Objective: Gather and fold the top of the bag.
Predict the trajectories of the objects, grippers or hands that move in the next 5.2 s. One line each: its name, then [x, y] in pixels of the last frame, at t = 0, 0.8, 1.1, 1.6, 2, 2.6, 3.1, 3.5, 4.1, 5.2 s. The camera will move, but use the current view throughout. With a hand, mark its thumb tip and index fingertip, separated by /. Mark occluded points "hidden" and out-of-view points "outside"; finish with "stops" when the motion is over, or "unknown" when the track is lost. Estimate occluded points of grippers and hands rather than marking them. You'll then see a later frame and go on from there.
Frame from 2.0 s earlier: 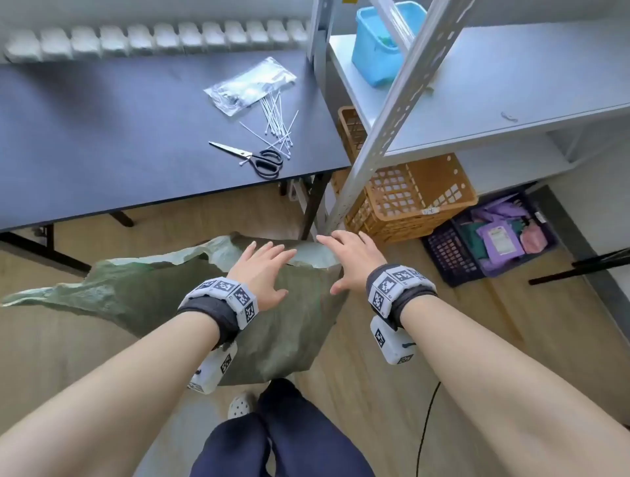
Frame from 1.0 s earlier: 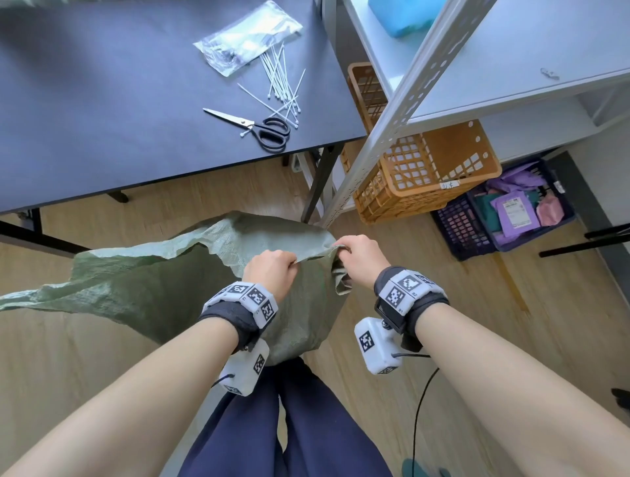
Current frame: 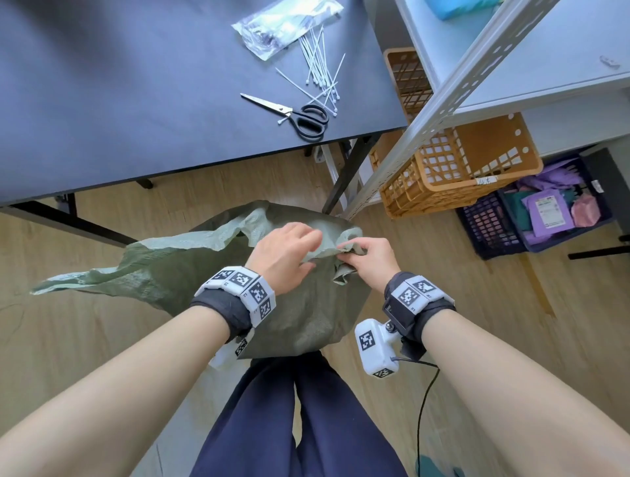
green woven bag: [246, 261] [286, 273] [289, 280] [294, 283] [285, 252] [284, 288] [257, 281] [257, 273] [245, 273] [248, 281]
left hand: [313, 263]/[311, 248] [279, 254]/[289, 251] [288, 271]/[288, 270] [294, 270]/[294, 265] [303, 271]/[311, 268] [288, 302]/[290, 265] [242, 287]/[251, 282] [256, 286]/[262, 285] [272, 293]/[277, 294] [248, 334]/[263, 310]
right hand: [337, 254]/[336, 248] [344, 252]/[347, 259] [344, 251]/[342, 255] [344, 262]/[347, 223] [304, 300]/[321, 234] [313, 278]/[306, 274] [310, 273]/[304, 270] [309, 275]/[296, 261] [284, 286]/[270, 267] [282, 282]/[267, 276]

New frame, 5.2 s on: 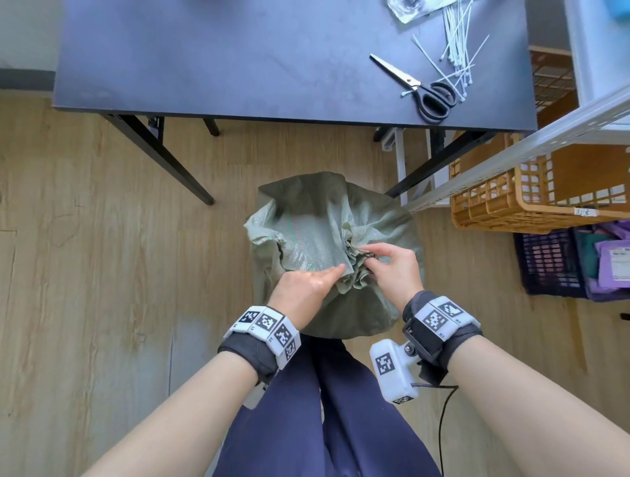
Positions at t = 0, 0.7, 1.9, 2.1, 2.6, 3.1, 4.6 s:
green woven bag: [330, 251] [338, 244] [345, 254] stops
left hand: [320, 303]/[341, 283] [323, 283]/[345, 265] [348, 276]/[344, 262] [362, 302]/[351, 248] [344, 261]/[352, 249] [335, 257]/[338, 251] [340, 272]/[344, 257]
right hand: [364, 260]/[353, 250] [336, 285]/[330, 246] [366, 258]/[359, 251] [364, 258]/[363, 250] [372, 263]/[370, 242] [377, 262]/[366, 296] [350, 271]/[350, 273]

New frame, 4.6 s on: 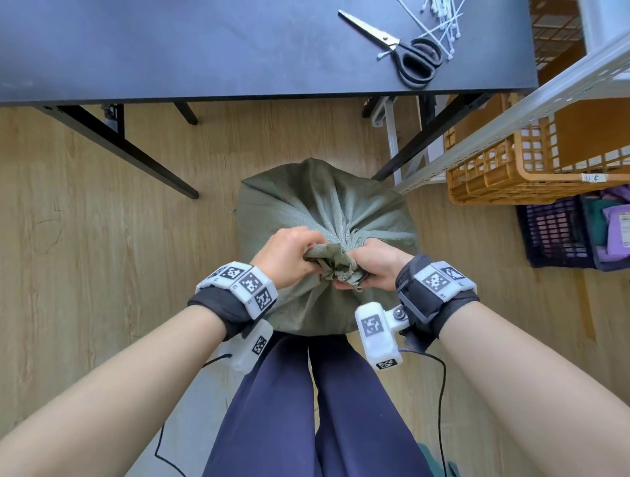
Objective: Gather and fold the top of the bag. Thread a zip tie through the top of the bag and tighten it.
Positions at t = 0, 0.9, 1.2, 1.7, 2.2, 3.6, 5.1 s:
green woven bag: [327, 244] [335, 237] [334, 235] [334, 228] [338, 218] [347, 198] [334, 233]
left hand: [321, 266]/[325, 249] [342, 253]/[343, 228] [325, 233]/[341, 225] [340, 232]/[348, 204] [343, 204]/[336, 197] [342, 203]/[346, 193] [331, 224]/[336, 213]
right hand: [332, 264]/[333, 266] [347, 233]/[343, 231] [354, 253]/[362, 222] [355, 238]/[340, 227] [371, 233]/[345, 204] [456, 34]/[457, 33] [394, 251]/[394, 257]

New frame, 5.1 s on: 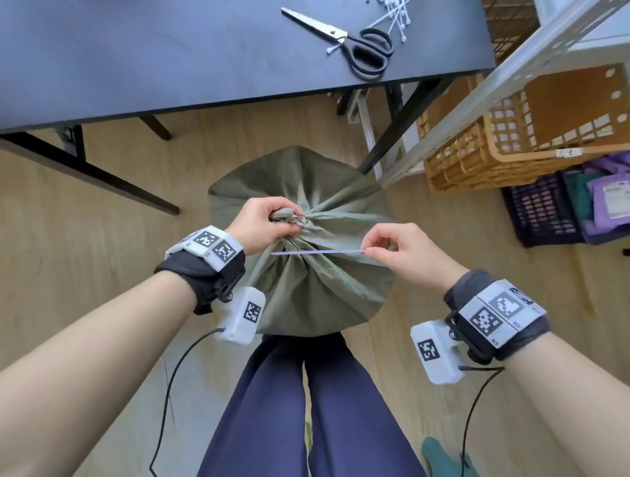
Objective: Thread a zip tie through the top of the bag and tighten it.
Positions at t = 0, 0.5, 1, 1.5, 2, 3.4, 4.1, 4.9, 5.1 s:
green woven bag: [303, 238] [304, 249] [310, 245] [309, 241] [308, 241] [308, 237] [297, 242] [285, 251] [286, 254]
white zip tie: [317, 252] [296, 274] [309, 270] [311, 264] [309, 263] hidden hidden hidden hidden
left hand: [299, 228]/[303, 217] [297, 231]/[311, 233] [294, 280]/[308, 240] [304, 261]/[310, 236] [306, 269]/[307, 240] [298, 251]/[309, 238] [277, 272]/[277, 250] [270, 259]/[275, 260] [269, 275]/[268, 248]
right hand: [365, 251]/[364, 256] [329, 280]/[331, 287] [323, 266]/[323, 269] [320, 251]/[311, 248] [315, 249]/[305, 250] [324, 230]/[309, 237] [304, 237]/[302, 240] [310, 233]/[304, 240] [309, 234]/[305, 238]

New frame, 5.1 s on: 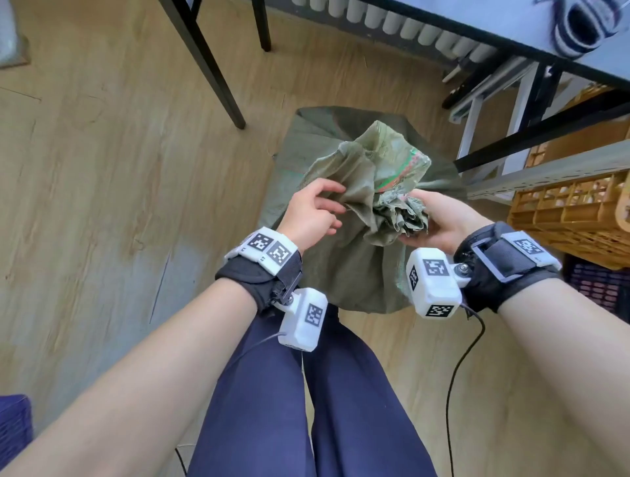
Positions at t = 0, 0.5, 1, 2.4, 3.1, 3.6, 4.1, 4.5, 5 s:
green woven bag: [359, 207] [357, 213] [350, 214] [383, 200] [402, 194] [397, 188] [390, 194] [390, 199] [391, 204]
left hand: [331, 219]/[345, 191] [348, 226]/[363, 197] [316, 227]/[322, 226] [352, 210]/[394, 213] [387, 190]/[379, 204] [372, 173]/[392, 184] [359, 188]/[361, 195] [367, 199]/[365, 197] [373, 216]/[381, 215]
right hand: [394, 198]/[387, 200] [392, 196]/[383, 200] [383, 208]/[375, 209] [418, 219]/[437, 216] [420, 202]/[416, 201] [416, 202]/[412, 200] [399, 206]/[404, 211] [399, 211]/[396, 220] [394, 224]/[403, 226]

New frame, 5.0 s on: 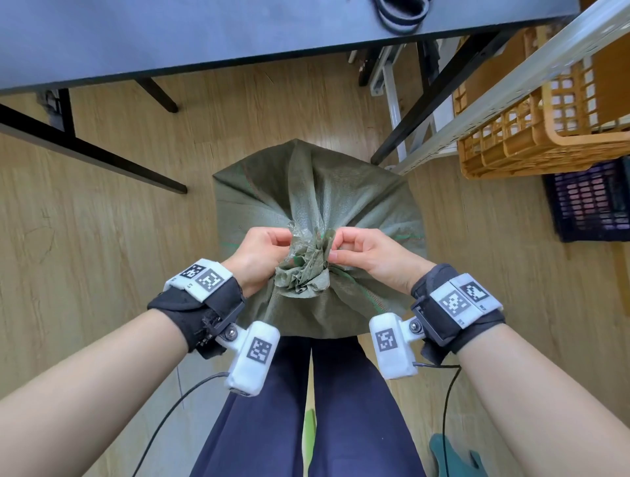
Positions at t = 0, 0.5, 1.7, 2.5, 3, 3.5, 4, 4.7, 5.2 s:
green woven bag: [315, 238] [320, 236] [328, 237] [326, 239] [326, 239] [326, 240] [325, 240] [323, 237] [322, 236]
left hand: [306, 254]/[312, 252] [311, 244]/[319, 239] [328, 246]/[333, 245] [337, 251]/[333, 246] [334, 247]/[333, 245] [334, 249]/[333, 246] [334, 247]/[333, 247] [333, 240]/[332, 240] [332, 236]/[331, 235]
right hand: [327, 256]/[333, 258] [328, 259]/[324, 255] [345, 246]/[340, 245] [347, 239]/[342, 233] [343, 243]/[340, 235] [342, 248]/[337, 235] [342, 248]/[336, 239] [339, 245]/[334, 236] [336, 240]/[336, 238]

